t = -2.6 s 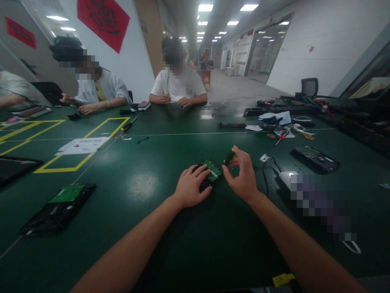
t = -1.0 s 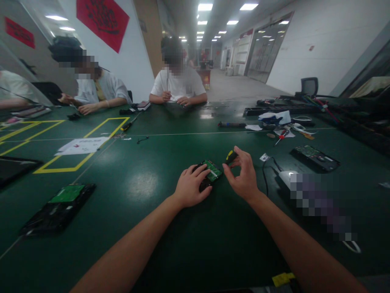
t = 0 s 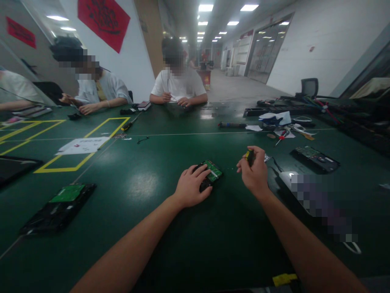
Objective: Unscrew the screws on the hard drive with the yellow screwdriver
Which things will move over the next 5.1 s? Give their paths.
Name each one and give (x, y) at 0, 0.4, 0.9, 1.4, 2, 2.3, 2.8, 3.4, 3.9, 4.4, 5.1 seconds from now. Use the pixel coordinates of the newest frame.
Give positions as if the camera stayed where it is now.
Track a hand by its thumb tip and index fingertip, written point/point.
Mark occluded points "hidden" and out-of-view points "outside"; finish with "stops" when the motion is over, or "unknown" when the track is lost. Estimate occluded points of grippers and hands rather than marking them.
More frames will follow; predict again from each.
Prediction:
yellow and black screwdriver: (248, 157) (240, 169) (237, 170) (239, 170) (234, 172) (230, 175) stops
right hand: (244, 159)/(248, 146) (234, 169)/(235, 165) (233, 169)/(233, 169) (231, 169)/(231, 172) (225, 174)/(223, 174) (222, 176)/(219, 175) stops

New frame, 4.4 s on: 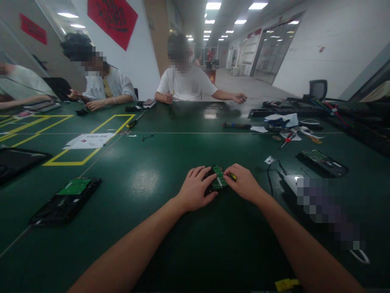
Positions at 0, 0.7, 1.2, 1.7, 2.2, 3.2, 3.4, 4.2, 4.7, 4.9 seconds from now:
yellow and black screwdriver: (233, 177) (233, 175) (236, 174) (233, 176) (233, 176) (235, 176) (234, 177) (253, 159) (247, 159) (247, 158)
hard drive with green circuit board: (214, 180) (214, 180) (215, 180) (214, 179) (214, 179) (214, 179) (214, 180) (214, 178) (209, 173) (209, 173)
left hand: (215, 193)/(217, 175) (215, 193)/(217, 174) (215, 193)/(217, 175) (215, 193)/(217, 175) (216, 193)/(218, 175) (215, 193)/(217, 174) (215, 193)/(218, 174) (214, 191)/(216, 170) (213, 185)/(213, 169) (217, 186)/(218, 171)
right hand: (226, 175)/(225, 176) (226, 175)/(224, 176) (227, 173)/(226, 174) (225, 175)/(224, 176) (226, 175)/(224, 175) (228, 174)/(226, 176) (227, 176)/(226, 178) (246, 160)/(250, 151) (243, 161)/(248, 144) (243, 161)/(248, 145)

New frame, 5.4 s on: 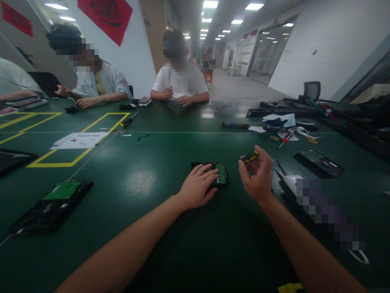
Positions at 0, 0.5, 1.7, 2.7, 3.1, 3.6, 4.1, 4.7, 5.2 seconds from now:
yellow and black screwdriver: (249, 158) (243, 161) (237, 159) stops
right hand: (240, 164)/(256, 146) (234, 167)/(248, 149) (234, 167)/(242, 147) (232, 166)/(243, 147) (232, 167)/(243, 148) (231, 167)/(241, 148) (232, 168)/(242, 149) stops

